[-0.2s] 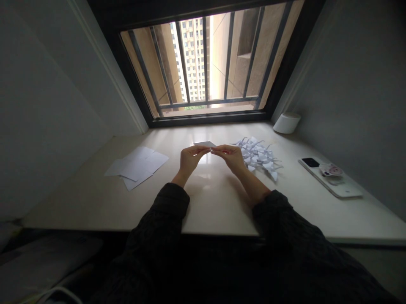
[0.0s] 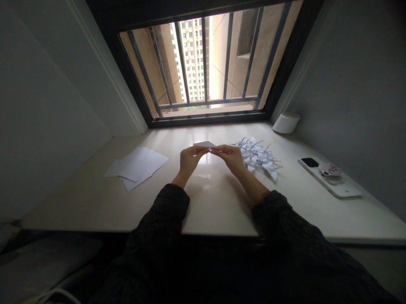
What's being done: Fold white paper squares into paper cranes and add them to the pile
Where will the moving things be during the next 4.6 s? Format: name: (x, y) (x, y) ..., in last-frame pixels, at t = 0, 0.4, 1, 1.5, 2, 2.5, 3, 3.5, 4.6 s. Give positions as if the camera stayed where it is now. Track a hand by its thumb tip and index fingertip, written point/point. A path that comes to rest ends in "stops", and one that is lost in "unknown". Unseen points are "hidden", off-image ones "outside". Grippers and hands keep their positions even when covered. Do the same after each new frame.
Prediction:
left hand: (210, 151)/(208, 148) (208, 149)/(207, 147) (207, 149)/(206, 145) (206, 149)/(205, 145) (207, 148)/(205, 144) (206, 148)/(205, 143) (206, 147)/(187, 134) (206, 147)/(195, 138) (204, 146)/(204, 148)

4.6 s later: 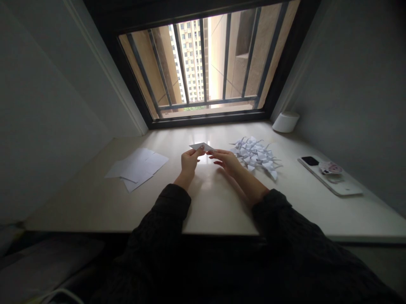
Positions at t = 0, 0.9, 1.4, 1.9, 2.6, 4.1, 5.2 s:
partly folded white paper crane: (203, 147) (210, 153) (211, 151) (212, 148) (212, 148) (215, 144) (216, 145)
left hand: (204, 146)/(204, 148) (212, 155)/(209, 157) (212, 154)/(209, 152) (206, 149)/(206, 148) (206, 150)/(207, 146) (207, 149)/(207, 146) (208, 151)/(206, 149)
right hand: (210, 152)/(208, 152) (211, 152)/(214, 145) (215, 149)/(217, 150) (210, 155)/(208, 146) (211, 155)/(210, 144) (214, 148)/(214, 147) (213, 150)/(214, 147)

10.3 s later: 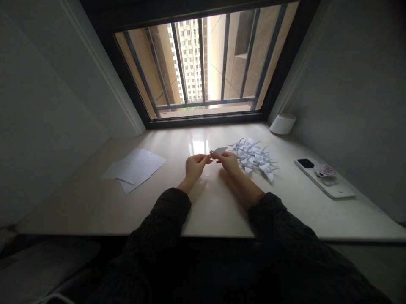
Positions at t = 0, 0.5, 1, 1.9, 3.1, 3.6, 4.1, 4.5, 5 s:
partly folded white paper crane: (219, 151) (218, 151) (217, 150) (210, 157) (201, 152) (200, 151) (203, 148) stops
left hand: (211, 155)/(212, 157) (211, 155)/(212, 158) (212, 156)/(211, 160) (208, 155)/(208, 157) (205, 152)/(204, 155) (203, 151)/(204, 153) (206, 153)/(205, 150) stops
right hand: (211, 152)/(212, 155) (215, 148)/(212, 151) (214, 149)/(214, 155) (208, 159)/(212, 147) (204, 158)/(204, 160) (205, 159)/(205, 155) (208, 154)/(208, 153) stops

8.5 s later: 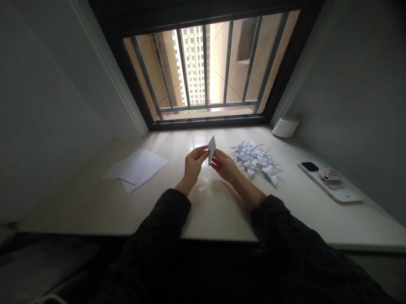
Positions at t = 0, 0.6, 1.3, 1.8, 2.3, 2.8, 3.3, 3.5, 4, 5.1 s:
partly folded white paper crane: (211, 149) (210, 151) (210, 151) (208, 153) (207, 155) (206, 156) (205, 156) (204, 156) (203, 158) (207, 165)
left hand: (210, 152)/(208, 147) (211, 154)/(209, 148) (208, 152)/(209, 149) (208, 152)/(206, 152) (209, 154)/(208, 157) (209, 154)/(206, 158) (203, 151)/(203, 155) (201, 150)/(203, 155) (203, 152)/(203, 155) (209, 157)/(208, 163)
right hand: (214, 152)/(210, 150) (212, 154)/(210, 151) (212, 153)/(211, 152) (211, 154)/(209, 152) (210, 157)/(207, 154) (209, 157)/(208, 149) (209, 158)/(206, 154) (209, 158)/(204, 154) (206, 164)/(202, 157) (204, 166)/(204, 165)

